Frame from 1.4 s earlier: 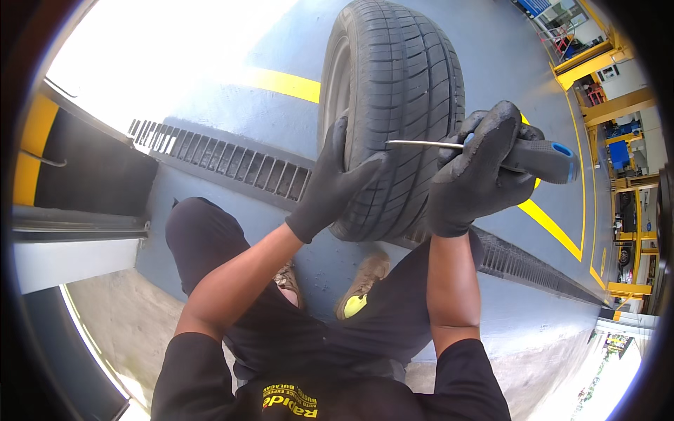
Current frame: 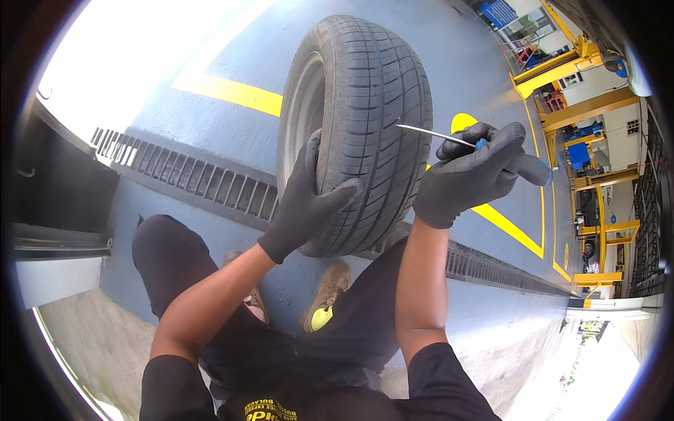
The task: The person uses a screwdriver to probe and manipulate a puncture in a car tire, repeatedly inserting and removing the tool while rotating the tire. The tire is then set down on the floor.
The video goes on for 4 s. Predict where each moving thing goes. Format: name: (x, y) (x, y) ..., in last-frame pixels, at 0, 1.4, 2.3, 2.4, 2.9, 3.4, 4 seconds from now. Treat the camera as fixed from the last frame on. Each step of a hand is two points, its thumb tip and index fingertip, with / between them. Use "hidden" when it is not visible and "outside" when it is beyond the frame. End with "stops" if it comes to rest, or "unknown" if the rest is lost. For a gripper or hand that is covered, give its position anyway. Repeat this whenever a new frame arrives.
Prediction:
black car tire on silver rim: (355, 135) (371, 132) (373, 145) (363, 143) (365, 140) (362, 128) (362, 132)
screwdriver with gray and blue handle: (480, 146) (451, 99) (463, 121) (457, 130) (468, 107) (477, 113) (475, 112)
left hand: (358, 185)/(323, 132) (333, 176)/(314, 127) (411, 375)/(424, 362) (405, 385)/(425, 367) (433, 52)/(441, 49) (404, 60)/(421, 57) (412, 83)/(427, 72)
right hand: (513, 125)/(490, 136) (481, 83)/(460, 91) (446, 87)/(441, 94) (432, 79)/(422, 95) (430, 77)/(418, 92) (421, 76)/(423, 103) (416, 85)/(413, 116)

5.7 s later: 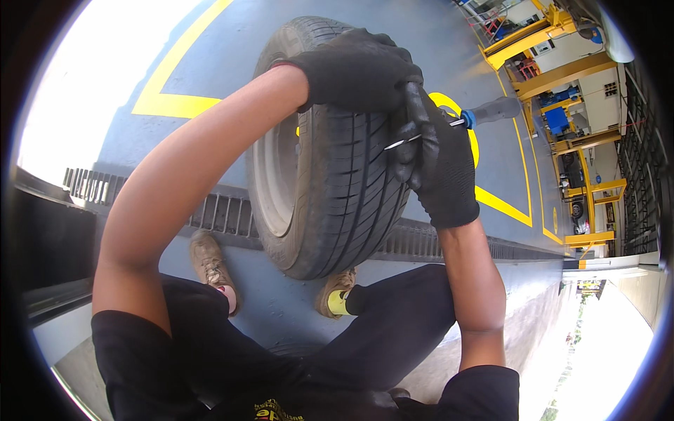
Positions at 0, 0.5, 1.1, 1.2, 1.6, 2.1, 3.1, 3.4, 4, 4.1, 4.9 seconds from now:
screwdriver with gray and blue handle: (463, 120) (469, 142) (475, 122) (474, 132) (458, 153) (456, 158) (476, 120) (467, 126) (409, 76) (402, 76) (401, 66)
left hand: (398, 92)/(408, 79) (383, 79)/(399, 69) (390, 74)/(391, 66) (388, 73)/(389, 66) (380, 88)/(398, 70) (379, 89)/(396, 71) (380, 70)/(388, 55) (374, 66)/(383, 48) (487, 28)/(463, 27) (440, 32)/(428, 39) outside/(440, 3)
right hand: (418, 91)/(408, 127) (406, 94)/(396, 125) (423, 81)/(407, 115) (420, 80)/(405, 113) (390, 106)/(383, 113) (390, 127)/(378, 95) (412, 110)/(408, 81) (404, 109)/(399, 78) (372, 77)/(374, 97) (370, 90)/(363, 90) (391, 106)/(381, 91)

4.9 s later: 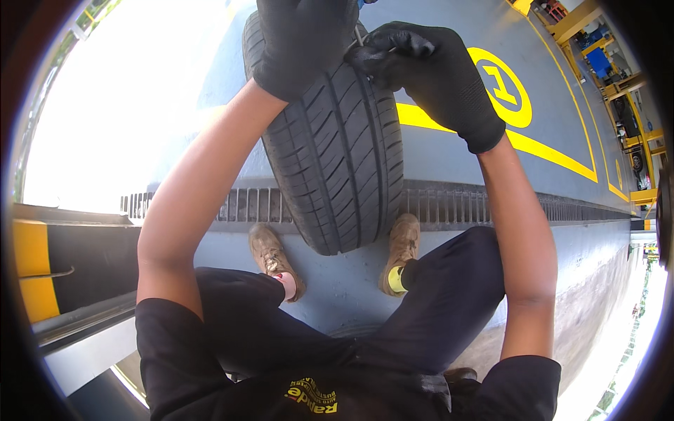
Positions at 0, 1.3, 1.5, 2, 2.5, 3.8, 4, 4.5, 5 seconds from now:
screwdriver with gray and blue handle: (360, 19) (382, 27) (373, 20) (386, 39) (419, 63) (458, 62) (465, 69) (480, 69) (474, 77)
left hand: outside outside outside outside outside/(466, 7) (490, 41)/(496, 17) (489, 53)/(497, 17) (490, 35)/(496, 51) (467, 65)/(450, 72)
right hand: (381, 63)/(365, 51) (384, 65)/(376, 52) (386, 61)/(380, 47) (395, 80)/(392, 56) (392, 92)/(386, 66) (431, 42)/(424, 52) (443, 81)/(426, 70) (494, 70)/(467, 44) (473, 78)/(458, 58)

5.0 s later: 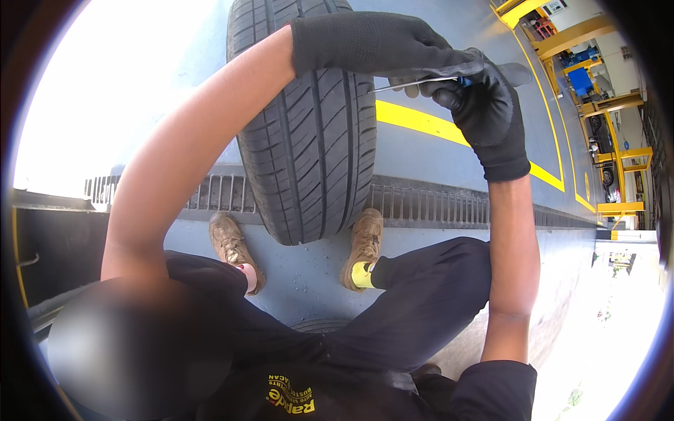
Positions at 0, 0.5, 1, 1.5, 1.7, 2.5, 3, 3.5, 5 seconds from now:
black car tire on silver rim: (303, 116) (307, 111) (295, 112) (297, 113) (300, 111) (299, 102) (308, 112) (302, 110) (301, 114)
screwdriver with gray and blue handle: (461, 80) (468, 80) (463, 67) (452, 73) (455, 74) (471, 59) (465, 70) (461, 71) (475, 72)
left hand: (458, 67)/(436, 73) (426, 84)/(433, 73) (418, 75)/(420, 75) (416, 82)/(407, 85) (419, 82)/(410, 86) (391, 28)/(406, 31) (367, 67)/(371, 60) (351, 60)/(363, 50) (385, 46)/(401, 53)
right hand: (460, 81)/(448, 59) (448, 81)/(441, 74) (452, 71)/(452, 49) (436, 76)/(440, 54) (444, 72)/(438, 56) (482, 52)/(459, 31) (476, 49)/(450, 48) (476, 51)/(449, 49) (493, 58)/(466, 39)

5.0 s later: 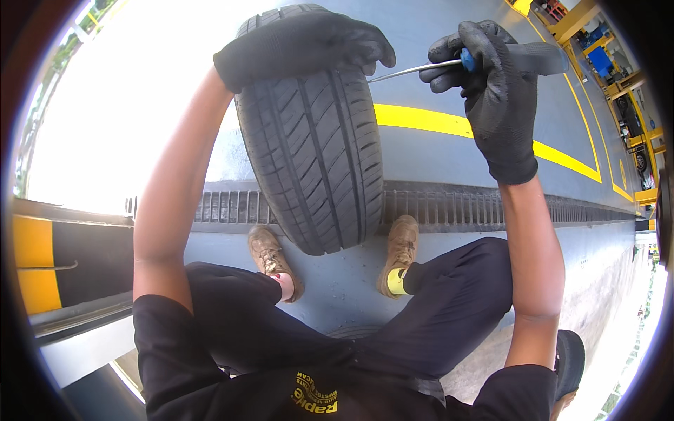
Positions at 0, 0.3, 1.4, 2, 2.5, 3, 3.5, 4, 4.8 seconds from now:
black car tire on silver rim: (310, 128) (312, 130) (325, 128) (316, 123) (316, 124) (321, 124) (315, 125) stops
screwdriver with gray and blue handle: (467, 61) (444, 62) (429, 82) (439, 43) (440, 43) (437, 22) (422, 18) (424, 40) (429, 28)
left hand: (375, 53)/(394, 57) (368, 72)/(393, 70) (372, 64)/(388, 60) (366, 45)/(390, 33) (371, 52)/(369, 49) (389, 61)/(395, 45) (388, 55)/(381, 69) (377, 61)/(366, 65) (375, 68)/(381, 59)
right hand: (480, 42)/(450, 29) (459, 45)/(427, 36) (407, 62)/(417, 53) (442, 18)/(422, 11) (417, 12)/(412, 9) outside/(411, 3) outside (440, 23)/(417, 13) (416, 5)/(420, 13)

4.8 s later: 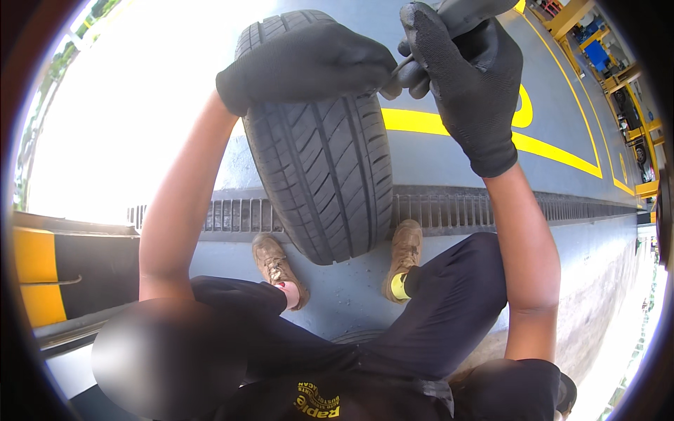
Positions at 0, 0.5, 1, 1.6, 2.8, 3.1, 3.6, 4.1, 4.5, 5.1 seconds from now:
black car tire on silver rim: (317, 137) (321, 134) (322, 133) (323, 133) (283, 195) (326, 194) (339, 202) stops
screwdriver with gray and blue handle: (434, 34) (443, 37) (453, 36) (464, 28) (348, 77) (482, 200) (495, 243) (476, 288) (457, 305) (468, 316)
left hand: (377, 75)/(382, 64) (384, 71)/(381, 70) (389, 74)/(389, 68) (327, 19)/(316, 28) (261, 112)/(273, 105) (317, 109)/(329, 100) (332, 256)/(335, 229) (373, 259)/(382, 230) (417, 300)/(412, 260) (416, 305)/(429, 275)
right hand: (420, 10)/(424, 18) (452, 18)/(431, 26) (447, 12)/(431, 25) (446, 4)/(450, 19) outside/(325, 23) (554, 178)/(494, 191) (571, 255)/(515, 235) (526, 362)/(482, 295) (511, 365)/(467, 310) (515, 371)/(467, 316)

